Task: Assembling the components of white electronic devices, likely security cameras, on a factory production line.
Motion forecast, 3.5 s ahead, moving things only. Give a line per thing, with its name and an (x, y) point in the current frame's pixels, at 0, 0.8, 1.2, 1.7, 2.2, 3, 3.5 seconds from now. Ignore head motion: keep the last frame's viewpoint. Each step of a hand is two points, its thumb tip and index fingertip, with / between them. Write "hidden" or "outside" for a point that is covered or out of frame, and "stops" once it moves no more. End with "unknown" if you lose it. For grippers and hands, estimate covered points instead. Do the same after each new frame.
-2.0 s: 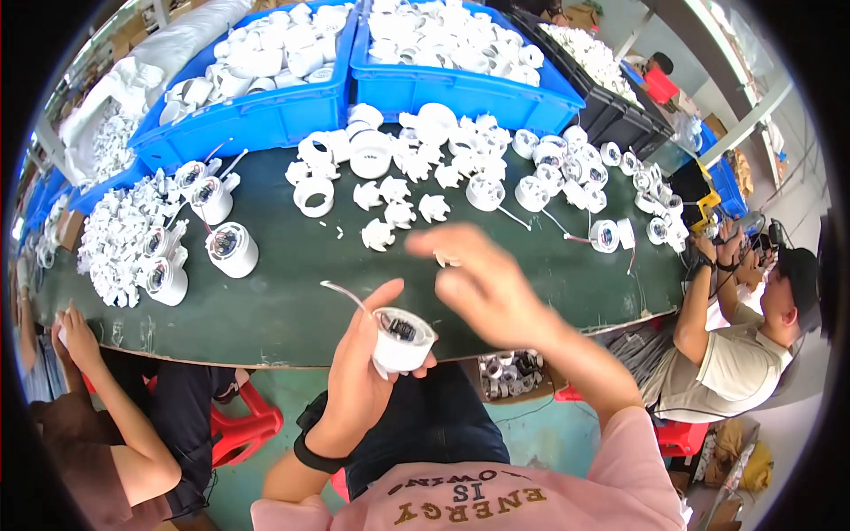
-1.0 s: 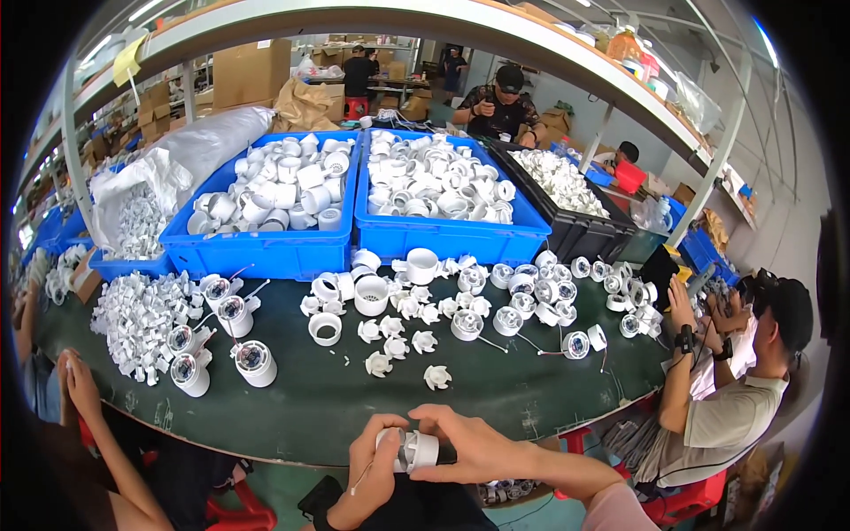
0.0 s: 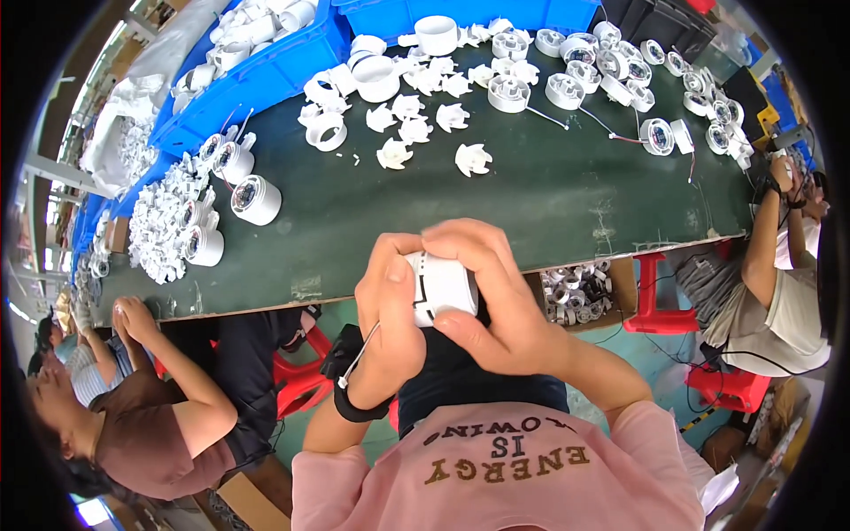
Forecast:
white motor module with wire: (414, 288) (396, 316) (406, 351) (450, 234) (481, 207) (461, 212) (467, 214)
white plastic ring sleeve: (449, 288) (418, 310) (383, 381) (408, 216) (446, 196) (424, 217) (427, 217)
left hand: (393, 258)/(432, 250) (382, 300)/(407, 272) (396, 353)/(403, 324) (487, 318)/(390, 219) (312, 230)/(284, 205) (296, 231)/(290, 219) (302, 231)/(299, 223)
right hand: (434, 325)/(433, 242) (429, 351)/(414, 280) (433, 375)/(411, 331) (435, 254)/(451, 167) (478, 227)/(473, 169) (468, 233)/(455, 176) (474, 237)/(465, 180)

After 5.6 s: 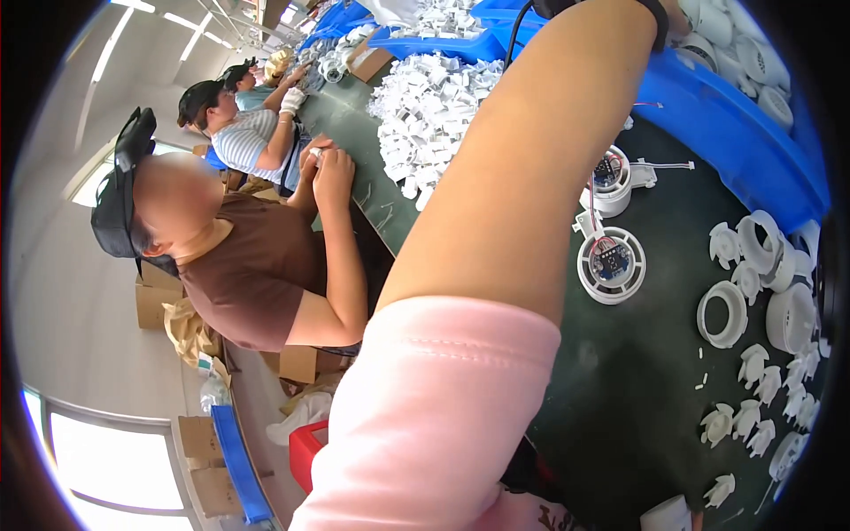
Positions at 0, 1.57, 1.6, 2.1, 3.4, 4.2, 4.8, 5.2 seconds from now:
white motor module with wire: hidden outside outside (548, 505) (528, 326) (528, 326) (528, 326) hidden
white outer housing with hinge: hidden (522, 522) (522, 521) (556, 467) (535, 314) (535, 314) (535, 314) hidden
white motor module with wire: hidden hidden hidden hidden (737, 495) (687, 522) (561, 507) (551, 470)
white plastic impeller: (720, 491) (720, 491) (720, 491) (720, 491) (725, 483) (672, 500) (560, 514) (579, 471)
white plastic ring sleeve: hidden (783, 284) (783, 284) (783, 284) (783, 284) (783, 284) (779, 251) (718, 421)
left hand: (678, 28)/outside outside/(556, 507) outside/(555, 508) (558, 486)/(594, 437) (631, 465)/(653, 438) (606, 521)/(656, 467) (561, 523)/(608, 481) (550, 430)/(599, 449)
right hand: outside/(700, 513) outside outside outside/(627, 529) (728, 508)/(763, 468) (678, 524)/(707, 497) (773, 273)/(787, 229) (690, 441)/(749, 390)

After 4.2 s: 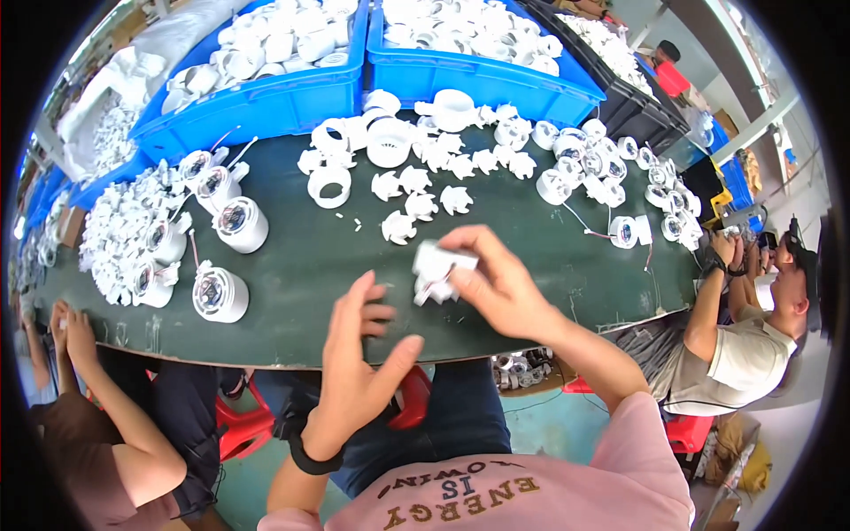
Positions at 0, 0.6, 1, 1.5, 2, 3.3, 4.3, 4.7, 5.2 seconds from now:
white motor module with wire: (449, 264) (343, 357) (308, 347) (342, 373) (355, 391) (434, 305) (517, 251) (531, 256) (515, 272)
white plastic impeller: (432, 283) (366, 374) (330, 340) hidden hidden hidden hidden hidden hidden
white plastic ring sleeve: (355, 133) (354, 130) (359, 211) (377, 367) (391, 384) (443, 279) (528, 294) (509, 284) (496, 273)
white outer housing with hinge: hidden hidden hidden hidden hidden hidden hidden (229, 85) (379, 212)
left hand: (404, 339)/(369, 276) (359, 364)/(358, 319) (269, 324)/(322, 311) (316, 361)/(344, 326) (339, 397)/(356, 349) (402, 272)/(440, 300) (257, 100)/(252, 95) (257, 69)/(237, 70) (397, 162)/(410, 153)
right hand: (452, 276)/(442, 246) (360, 143)/(351, 114) (361, 240)/(356, 180) (373, 401)/(367, 329) (390, 426)/(373, 339) (451, 310)/(456, 241) (554, 273)/(511, 257) (539, 284)/(496, 252) (515, 315)/(510, 221)

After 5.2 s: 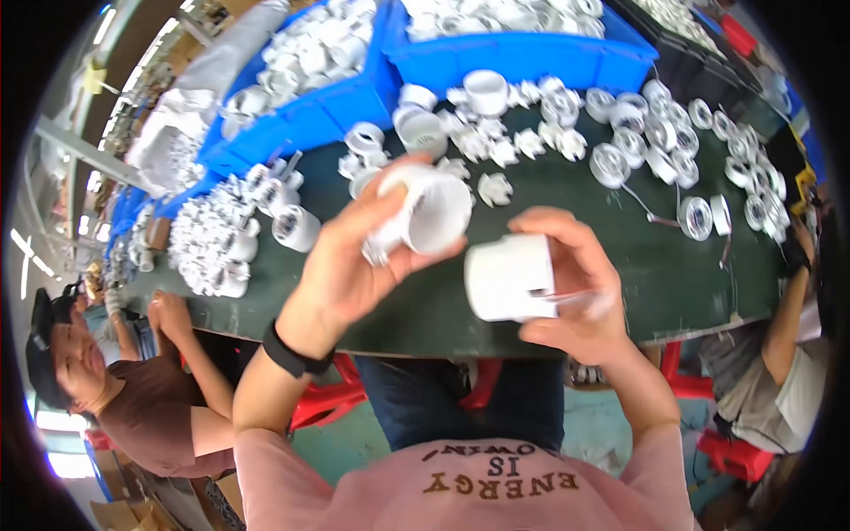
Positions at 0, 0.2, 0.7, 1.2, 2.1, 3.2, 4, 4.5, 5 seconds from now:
white motor module with wire: (538, 276) (496, 277) (448, 335) (438, 340) (272, 289) stops
white plastic ring sleeve: (498, 280) (470, 273) (424, 337) hidden hidden hidden hidden hidden hidden
white outer housing with hinge: (425, 210) (441, 270) (411, 337) (416, 340) (288, 292) stops
white motor module with wire: (610, 165) (610, 165) (610, 165) (610, 165) (610, 165) (625, 171) (595, 181) (610, 172) (607, 161)
white plastic impeller: (571, 143) (571, 143) (571, 143) (571, 143) (571, 143) (571, 143) (586, 190) (601, 183) (597, 178)
white plastic impeller: (432, 224) (432, 224) (432, 224) (432, 224) (432, 224) (439, 220) (487, 236) (503, 242) (503, 242)
left hand: (388, 177)/(422, 157) (410, 258)/(440, 229) (361, 327)/(402, 302) (372, 319)/(408, 305) (258, 286)/(231, 269) (458, 243)/(452, 193) (479, 290)/(492, 233) (536, 160)/(529, 155) (549, 162)/(532, 157)
right hand: (515, 327)/(521, 222) (479, 316)/(488, 229) (439, 377)/(436, 298) (424, 372)/(425, 307) (634, 191)/(602, 155) (639, 178)/(624, 155) (599, 187)/(595, 155) (616, 179)/(609, 152) (615, 166)/(608, 144)

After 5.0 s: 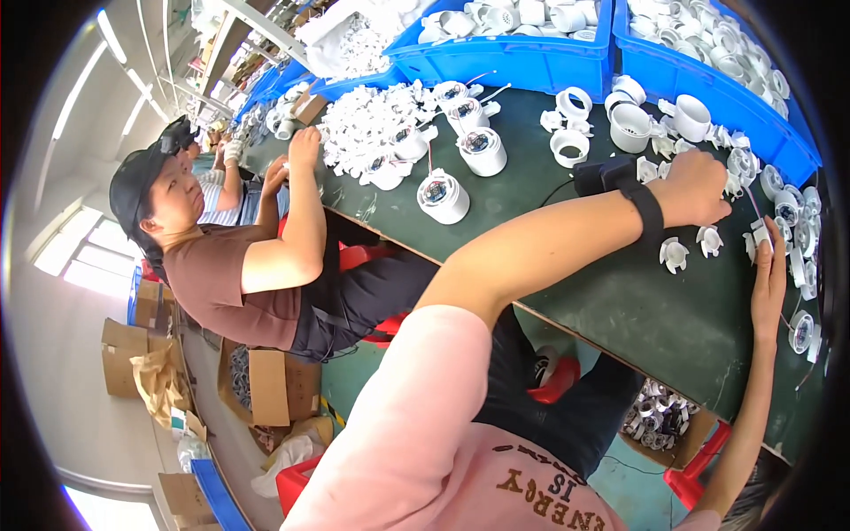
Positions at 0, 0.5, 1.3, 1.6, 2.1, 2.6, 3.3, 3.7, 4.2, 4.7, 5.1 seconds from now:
white motor module with wire: (762, 235) (738, 277) (490, 306) (513, 247) (486, 235) (508, 256) (550, 306) (548, 304) (641, 266) (759, 279) (788, 266)
white plastic impeller: (750, 246) (744, 304) (514, 320) (546, 264) (524, 256) hidden hidden hidden hidden hidden hidden
white plastic ring sleeve: (628, 89) (628, 89) (628, 89) (628, 89) (641, 142) (565, 288) (582, 318) (571, 320) (637, 266) (754, 263) (768, 260)
white outer housing with hinge: (691, 117) (691, 117) (698, 132) (698, 164) (698, 164) (698, 164) (698, 164) (698, 164) (698, 164) (707, 164) (739, 241)
left hand: (720, 208)/(708, 195) (676, 309)/(670, 269) (496, 264)/(531, 309) (520, 228)/(558, 248) (509, 220)/(548, 246) (541, 243)/(556, 255) (545, 275)/(579, 283) (547, 287)/(572, 278) (644, 295)/(649, 236) (715, 192)/(689, 131) (723, 260)/(746, 198)
right hand: (768, 243)/(768, 220) (772, 267)/(744, 255) (700, 153)/(702, 149) (650, 97)/(653, 86) (641, 139)/(615, 109) (556, 322)/(573, 234) (573, 323)/(600, 283) (562, 325)/(589, 280) (610, 311)/(650, 233) (773, 260)/(759, 237) (767, 266)/(786, 228)

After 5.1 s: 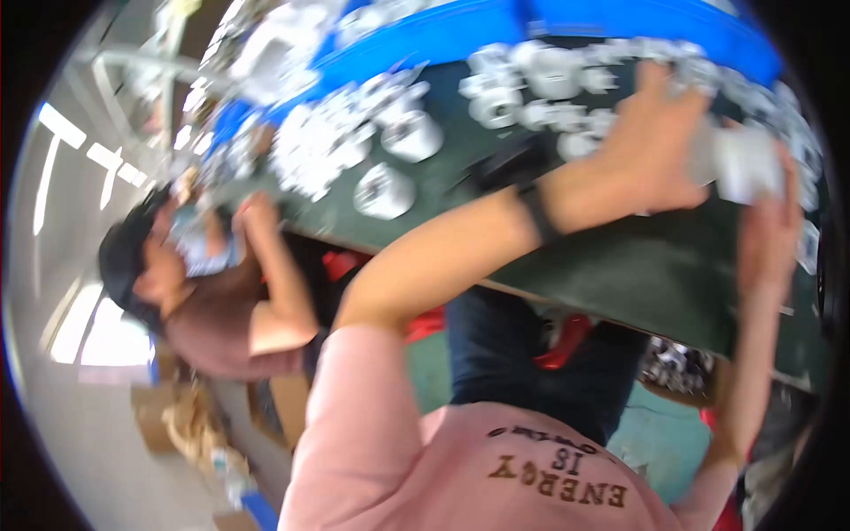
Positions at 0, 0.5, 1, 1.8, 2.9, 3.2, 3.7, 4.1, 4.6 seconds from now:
white motor module with wire: (762, 166) (622, 272) (491, 300) (479, 340) (409, 182) (402, 176) stops
white plastic ring sleeve: (737, 165) (603, 262) hidden hidden hidden hidden hidden hidden hidden
white outer housing with hinge: (696, 153) (559, 248) (455, 298) (453, 324) (419, 194) (415, 186) stops
white motor module with wire: (749, 136) (749, 136) (749, 136) (749, 136) (771, 175) (664, 140) (733, 182) (721, 184) (647, 211)
white plastic impeller: (662, 162) (662, 162) (662, 162) (662, 162) (662, 162) (662, 162) (662, 162) (704, 191) (618, 227)
left hand: (684, 179)/(690, 101) (551, 313)/(526, 160) (471, 333)/(440, 258) (451, 331)/(471, 284) (407, 188)/(393, 166) (497, 280)/(490, 235) (518, 274)/(523, 249) (517, 262)/(523, 239) (541, 302)/(518, 222)
right hand: (737, 172)/(749, 123) (585, 321)/(612, 211) (542, 309)/(538, 283) (488, 364)/(474, 311) (751, 182)/(769, 155) (667, 163)/(658, 120) (736, 194)/(735, 154) (721, 196)/(722, 156) (627, 243)/(665, 142)

